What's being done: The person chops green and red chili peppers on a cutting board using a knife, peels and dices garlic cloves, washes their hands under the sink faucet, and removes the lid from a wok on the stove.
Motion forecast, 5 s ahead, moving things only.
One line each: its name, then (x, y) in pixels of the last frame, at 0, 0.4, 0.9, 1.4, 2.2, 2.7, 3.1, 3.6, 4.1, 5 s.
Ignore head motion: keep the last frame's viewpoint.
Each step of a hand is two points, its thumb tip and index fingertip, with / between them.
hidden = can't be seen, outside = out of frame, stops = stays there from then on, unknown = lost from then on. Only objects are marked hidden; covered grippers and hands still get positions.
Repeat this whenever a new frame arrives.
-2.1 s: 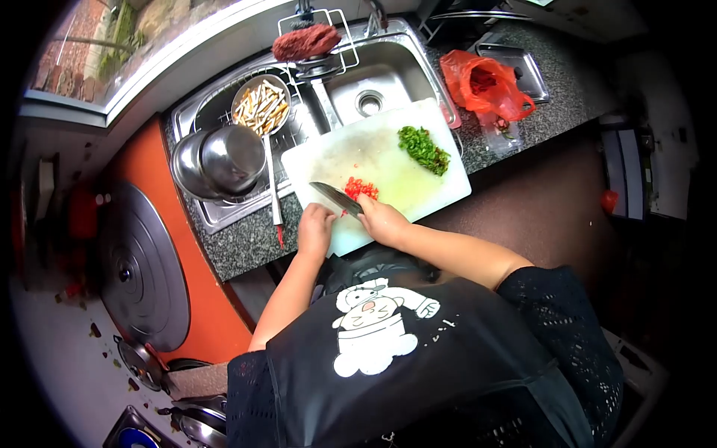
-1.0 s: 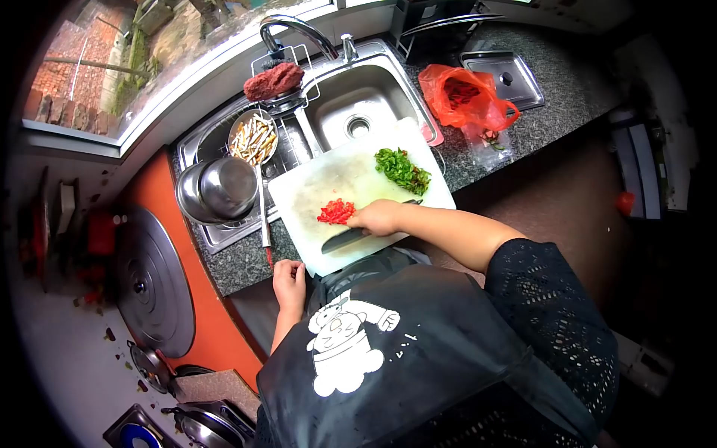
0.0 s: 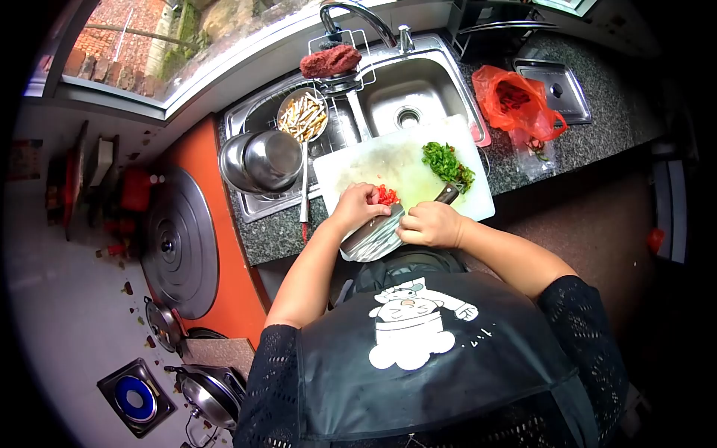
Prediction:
cleaver with dark handle: (383, 233) (384, 233) (415, 175) (401, 178) (400, 170) (397, 167) (395, 175) (402, 179) stops
small clear plastic tub: hidden hidden hidden hidden hidden hidden hidden hidden (98, 223) (252, 246)
left hand: (388, 212)/(371, 205) (394, 199)/(377, 197) (378, 191)/(370, 198) (380, 213)/(375, 214) (376, 233)/(371, 233) (301, 225)/(296, 221) (128, 216)/(116, 209) (95, 188)/(93, 185) (102, 231)/(102, 228) (253, 263)/(250, 260)
right hand: (412, 235)/(408, 232) (411, 239)/(408, 235) (423, 192)/(431, 187) (423, 196)/(425, 188) (412, 198)/(401, 184) (398, 202)/(386, 186) (367, 220)/(363, 204) (411, 304)/(419, 292) (376, 242)/(375, 229) (423, 264)/(420, 250)

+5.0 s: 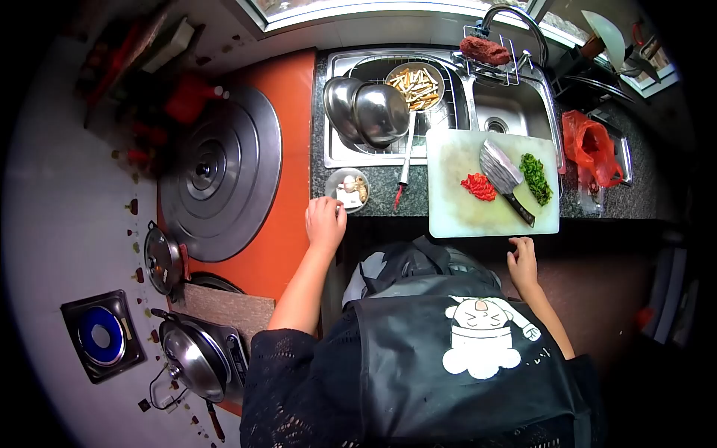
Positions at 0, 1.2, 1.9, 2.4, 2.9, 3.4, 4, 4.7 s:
small clear plastic tub: (347, 189) (350, 191) (352, 191) (352, 191) (349, 192) (354, 197) (353, 193) (365, 190)
left hand: (340, 208)/(338, 205) (347, 209)/(347, 176) (345, 197)/(344, 191) (353, 205)/(355, 198) (343, 205)/(345, 197) (357, 207)/(360, 197) (355, 199)/(356, 190) (359, 194)/(350, 185)
right hand: (511, 255)/(512, 241) (493, 249)/(496, 234) (491, 251)/(493, 235) (491, 251)/(493, 237) (491, 251)/(493, 237) (489, 243)/(490, 229) (491, 249)/(493, 236) (495, 251)/(497, 238)

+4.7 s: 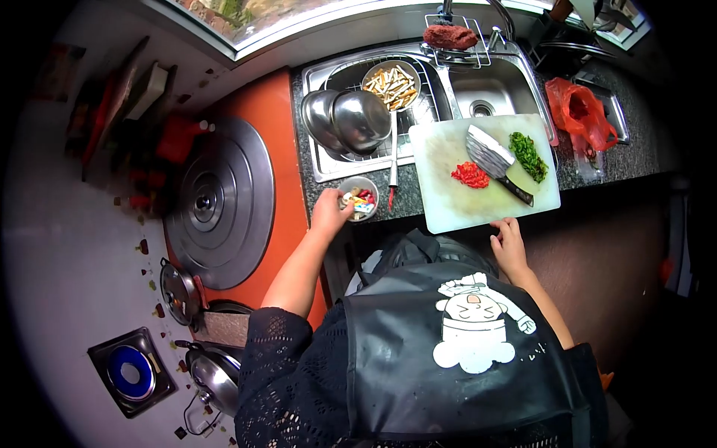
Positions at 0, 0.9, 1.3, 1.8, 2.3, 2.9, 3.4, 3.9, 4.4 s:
small clear plastic tub: (357, 198) (276, 180) stops
bunch of garlic cloves: (347, 202) (429, 183) (503, 206) (501, 203) (512, 202) (515, 219) (516, 216) (509, 215) (506, 213)
left hand: (351, 203)/(341, 196) (426, 187)/(423, 183) (496, 207)/(494, 204) (490, 203)/(493, 210) (499, 201)/(494, 201) (510, 221)/(505, 230) (501, 218)/(489, 219) (489, 211)/(478, 201) (504, 216)/(500, 218)
right hand: (494, 239)/(494, 225) (479, 218)/(478, 199) (501, 214)/(504, 198) (504, 208)/(499, 199) (513, 206)/(514, 201) (513, 221)/(511, 217) (513, 217)/(513, 215) (509, 218)/(506, 213) (505, 217)/(504, 215)

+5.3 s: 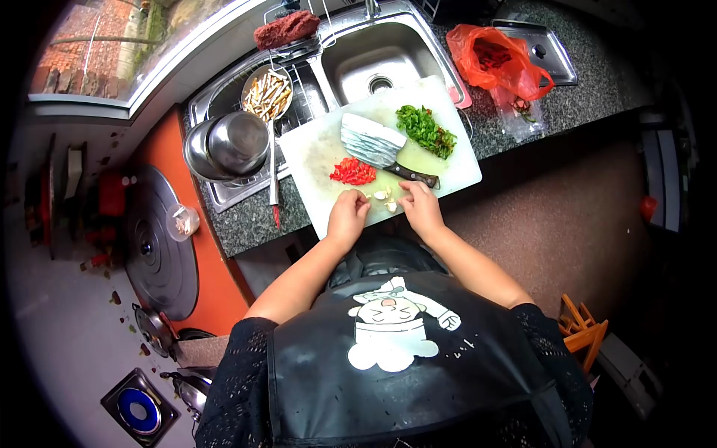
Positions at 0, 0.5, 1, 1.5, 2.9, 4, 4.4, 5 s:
cleaver with dark handle: (381, 146) (377, 146) (419, 165) (414, 182) (430, 182) (407, 200) (415, 190) (414, 187)
pile of chopped red chili: (353, 171) (353, 171) (353, 160) (353, 148) (346, 159) stops
left hand: (367, 206)/(362, 202) (352, 187)/(335, 162) (379, 179)/(380, 164) (359, 157)/(359, 153) (387, 210)/(386, 197) (366, 201)/(363, 190) (358, 213)/(361, 203) (386, 198)/(384, 189)
right hand: (400, 201)/(402, 188) (407, 181)/(406, 168) (430, 203)/(438, 203) (427, 224)/(436, 225) (436, 224)/(441, 228) (424, 235)/(427, 227) (424, 242)/(430, 233) (431, 232)/(435, 218)

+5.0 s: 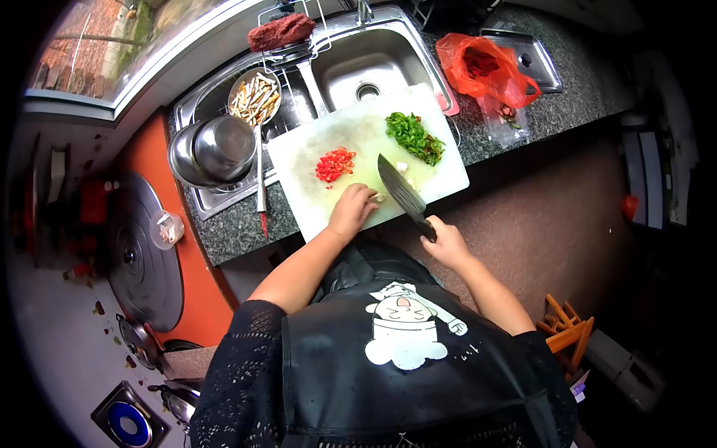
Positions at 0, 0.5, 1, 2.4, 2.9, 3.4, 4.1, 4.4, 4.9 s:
cleaver with dark handle: (404, 194) (393, 196) (399, 211) (390, 201) (403, 213) (406, 212) (420, 114) stops
bunch of garlic cloves: (379, 197) (406, 172) stops
left hand: (376, 205)/(374, 195) (359, 223)/(362, 215) (378, 209)/(374, 197) (341, 222)/(339, 212) (383, 195)/(381, 187) (385, 213)/(401, 192) (342, 228)/(347, 223) (356, 220)/(361, 215) (394, 195)/(394, 184)
right hand: (422, 237)/(426, 224) (410, 242)/(412, 231) (418, 254)/(419, 244) (412, 243)/(415, 233) (412, 262)/(418, 250) (420, 259)/(424, 249) (458, 142)/(448, 127) (422, 169)/(425, 166) (411, 178)/(413, 178)

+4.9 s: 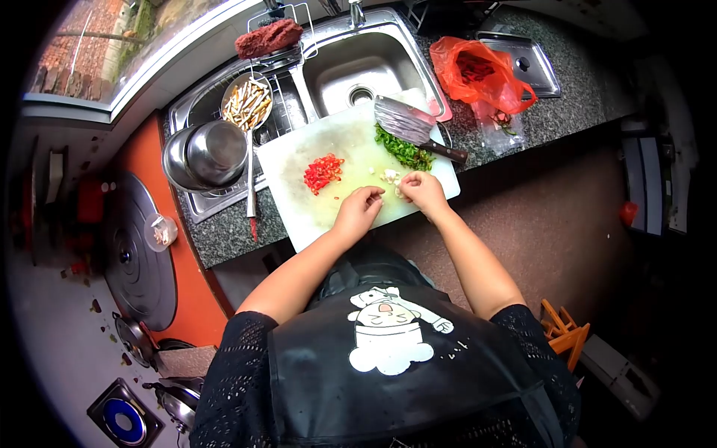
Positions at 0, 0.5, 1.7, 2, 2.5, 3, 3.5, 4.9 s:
bunch of garlic cloves: (394, 179) (373, 199) (359, 206) (359, 210) (363, 212) (371, 208) (371, 207) (398, 190)
left hand: (380, 203)/(381, 193) (371, 199)/(370, 195) (364, 203)/(368, 192) (364, 207)/(368, 196) (366, 206)/(370, 201) (370, 208)/(371, 195) (366, 204)/(368, 197) (362, 195)/(364, 188)
right hand: (399, 186)/(401, 186) (382, 198)/(380, 199) (373, 205)/(374, 200) (373, 206)/(375, 203) (374, 200)/(374, 201) (379, 198)/(378, 200) (380, 204)/(379, 196) (406, 182)/(402, 179)

